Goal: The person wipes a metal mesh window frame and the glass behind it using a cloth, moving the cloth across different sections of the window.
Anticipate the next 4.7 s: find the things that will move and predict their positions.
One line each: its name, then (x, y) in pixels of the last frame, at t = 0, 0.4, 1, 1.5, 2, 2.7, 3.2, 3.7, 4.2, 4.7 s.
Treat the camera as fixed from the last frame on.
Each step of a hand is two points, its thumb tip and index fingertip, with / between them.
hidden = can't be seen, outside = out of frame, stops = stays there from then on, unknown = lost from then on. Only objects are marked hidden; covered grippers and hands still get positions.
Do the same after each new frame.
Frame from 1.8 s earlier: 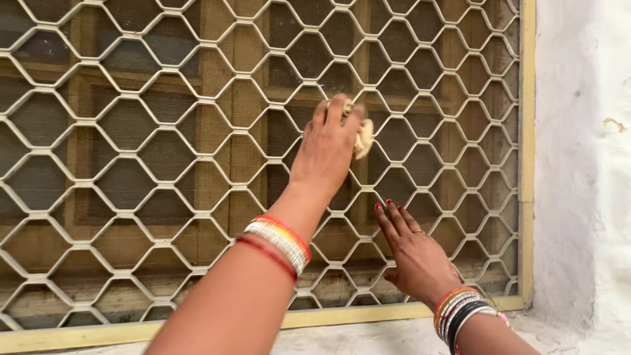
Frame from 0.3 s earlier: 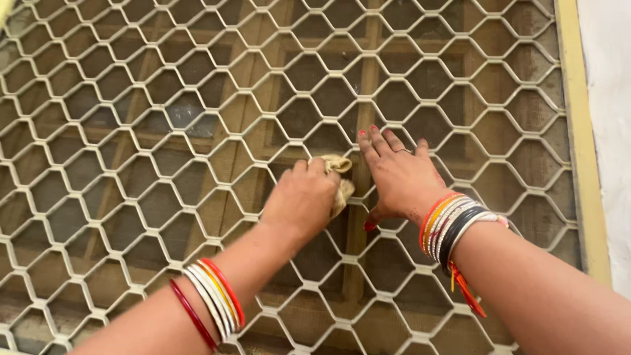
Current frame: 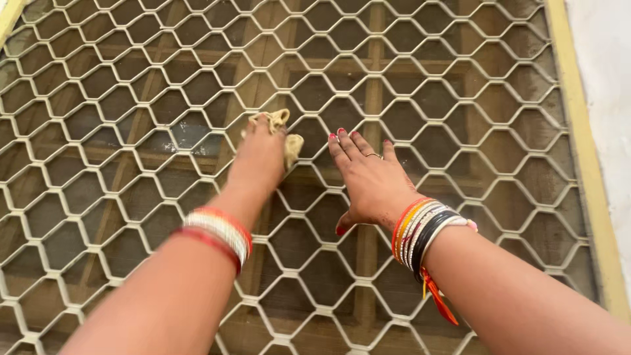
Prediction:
beige cloth: (274, 136) (269, 205) (250, 204) (199, 172) (180, 153) (182, 166) (167, 148) (143, 142) (131, 165) (120, 182)
left hand: (281, 138)/(279, 122) (260, 222)/(265, 205) (238, 208)/(247, 198) (199, 188)/(204, 179) (186, 174)/(189, 157) (186, 179)/(189, 150) (171, 160)/(174, 139) (142, 166)/(147, 135) (125, 187)/(126, 168) (119, 200)/(123, 185)
right hand: (342, 234)/(334, 137) (309, 230)/(295, 142) (291, 230)/(287, 133) (259, 224)/(270, 133) (219, 233)/(221, 141) (219, 236)/(227, 139) (216, 236)/(227, 138) (195, 212)/(219, 131) (147, 189)/(158, 149) (158, 185)/(161, 151)

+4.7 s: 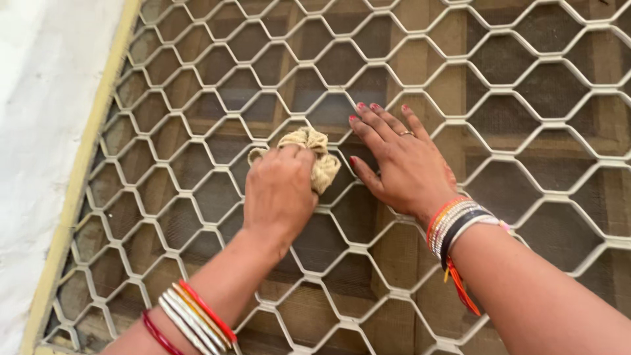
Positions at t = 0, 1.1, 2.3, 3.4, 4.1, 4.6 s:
beige cloth: (304, 158) (346, 236) (403, 188) (426, 190) (423, 214) (443, 239)
left hand: (304, 181)/(306, 162) (355, 247)/(359, 240) (413, 222)/(426, 187) (454, 203)/(451, 191) (449, 237)/(444, 227) (461, 271)/(462, 255)
right hand: (356, 160)/(356, 118) (404, 167)/(390, 130) (465, 209)/(464, 159) (522, 183)/(527, 133) (541, 179)/(536, 137) (533, 182)/(527, 141)

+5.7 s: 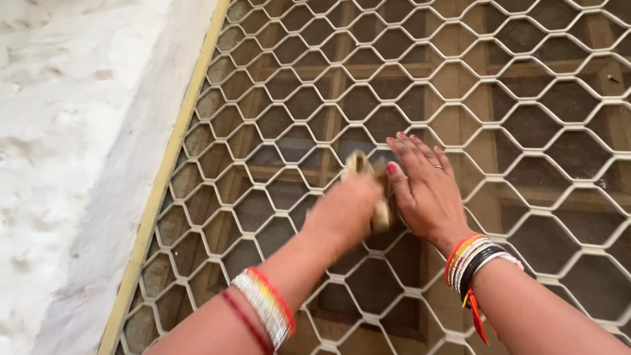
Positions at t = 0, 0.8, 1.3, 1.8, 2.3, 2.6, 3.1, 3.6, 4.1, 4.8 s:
beige cloth: (362, 189) (333, 147) (300, 139) (284, 201) (288, 217) (296, 192) (297, 191) (264, 171) (288, 172) (269, 169)
left hand: (368, 209)/(376, 198) (341, 162)/(350, 146) (301, 153)/(304, 152) (302, 225)/(302, 217) (294, 246)/(304, 233) (303, 218)/(313, 199) (301, 217)/(309, 205) (289, 198)/(286, 158) (296, 202)/(305, 157) (269, 185)/(288, 156)
right hand: (393, 168)/(392, 140) (386, 186)/(392, 151) (385, 186)/(390, 150) (329, 188)/(335, 160) (331, 190)/(335, 162) (330, 190)/(333, 162) (331, 191)/(335, 162) (331, 190)/(336, 162) (331, 193)/(340, 164) (327, 200)/(339, 166)

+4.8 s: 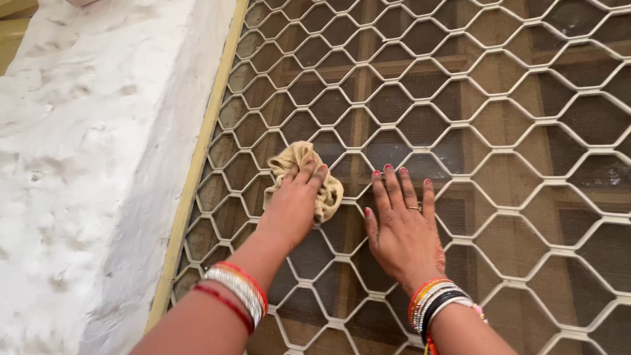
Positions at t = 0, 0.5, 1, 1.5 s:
beige cloth: (304, 179) (303, 170) (270, 159) (279, 172)
left hand: (304, 197)/(323, 165) (305, 187)/(313, 184) (267, 179)/(277, 173) (296, 190)/(286, 180)
right hand: (368, 211)/(379, 173) (333, 187)/(331, 157) (326, 194)/(327, 167) (300, 210)/(316, 170)

